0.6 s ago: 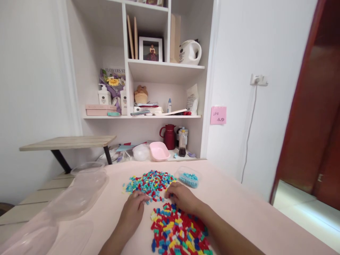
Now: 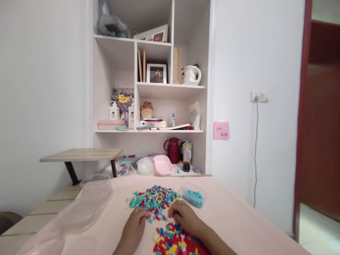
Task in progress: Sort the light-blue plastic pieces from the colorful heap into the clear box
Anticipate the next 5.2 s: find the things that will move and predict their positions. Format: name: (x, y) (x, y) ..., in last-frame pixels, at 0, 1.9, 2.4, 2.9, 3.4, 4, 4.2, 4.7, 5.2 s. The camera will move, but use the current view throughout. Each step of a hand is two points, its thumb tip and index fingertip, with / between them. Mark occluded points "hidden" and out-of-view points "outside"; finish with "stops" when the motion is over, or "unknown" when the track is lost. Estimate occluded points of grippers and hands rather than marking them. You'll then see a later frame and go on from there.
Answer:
right hand: (179, 218)/(171, 220) (178, 218)/(171, 220) (177, 217)/(171, 220) (177, 216)/(171, 220) (178, 214)/(172, 219) (178, 216)/(172, 218) (179, 215)/(171, 217) (174, 214)/(169, 211) (171, 220)/(169, 218)

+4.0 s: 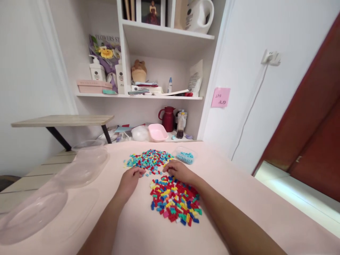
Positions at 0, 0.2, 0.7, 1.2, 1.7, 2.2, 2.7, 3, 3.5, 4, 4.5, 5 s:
small light-blue plastic piece: hidden hidden hidden (161, 171) (190, 147) hidden hidden hidden hidden hidden hidden hidden
small light-blue plastic piece: hidden hidden hidden hidden hidden hidden hidden (156, 175) (166, 158) hidden hidden hidden
right hand: (170, 170)/(164, 172) (171, 169)/(163, 171) (167, 169)/(162, 167) (163, 174)/(162, 172) (192, 148)/(190, 147) (162, 171)/(158, 172) (163, 172)/(156, 174) (161, 175)/(155, 178) (172, 162)/(165, 161) (189, 150)/(183, 147) (169, 170)/(163, 171) (167, 174)/(162, 175)

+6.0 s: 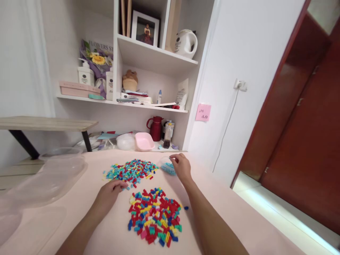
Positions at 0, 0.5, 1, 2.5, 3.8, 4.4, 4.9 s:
small light-blue plastic piece: hidden hidden hidden hidden (139, 183) (174, 160) hidden
left hand: (121, 188)/(127, 187) (119, 187)/(126, 187) (111, 188)/(119, 187) (118, 192)/(128, 190) stops
right hand: (171, 160)/(169, 159) (145, 183)/(136, 179) (137, 192)/(129, 190) (147, 185)/(138, 183) (144, 187)/(139, 186) (175, 160)/(173, 160) (152, 175)/(147, 174)

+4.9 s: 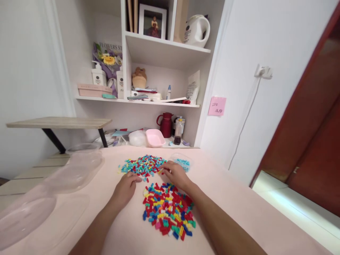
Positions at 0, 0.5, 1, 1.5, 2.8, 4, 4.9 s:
small light-blue plastic piece: hidden (155, 177) (156, 177) (166, 164) hidden hidden hidden
right hand: (165, 170)/(159, 168) (161, 175)/(155, 175) (158, 179)/(155, 176) (168, 166)/(167, 166) (158, 178)/(151, 176) (159, 179)/(156, 178) (172, 162)/(167, 159)

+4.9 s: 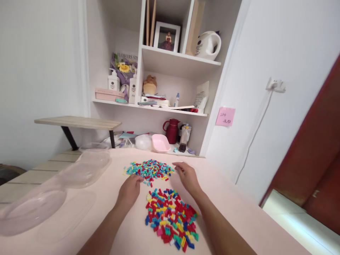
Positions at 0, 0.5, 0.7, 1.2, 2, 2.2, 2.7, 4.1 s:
left hand: (137, 182)/(144, 182) (138, 185)/(146, 185) (138, 185)/(147, 185) (140, 187)/(153, 185) (143, 186)/(152, 188) (144, 186)/(153, 188) (143, 187)/(152, 189) (141, 184)/(149, 182)
right hand: (178, 169)/(172, 165) (157, 185)/(151, 185) (158, 184)/(153, 186) (162, 182)/(154, 179) (159, 182)/(155, 184) (156, 185)/(155, 184) (158, 186)/(157, 185) (181, 164)/(179, 163)

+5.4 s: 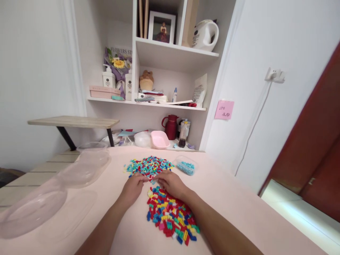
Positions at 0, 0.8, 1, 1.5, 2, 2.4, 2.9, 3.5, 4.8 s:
small light-blue plastic piece: hidden (158, 179) (158, 179) (161, 176) (193, 160) hidden hidden hidden hidden
right hand: (160, 181)/(153, 181) (163, 179)/(157, 178) (162, 180)/(157, 177) (164, 177)/(161, 177) (194, 160)/(192, 160) (193, 159)/(190, 157) (163, 181)/(153, 179) (159, 186)/(152, 185) (169, 172)/(161, 170)

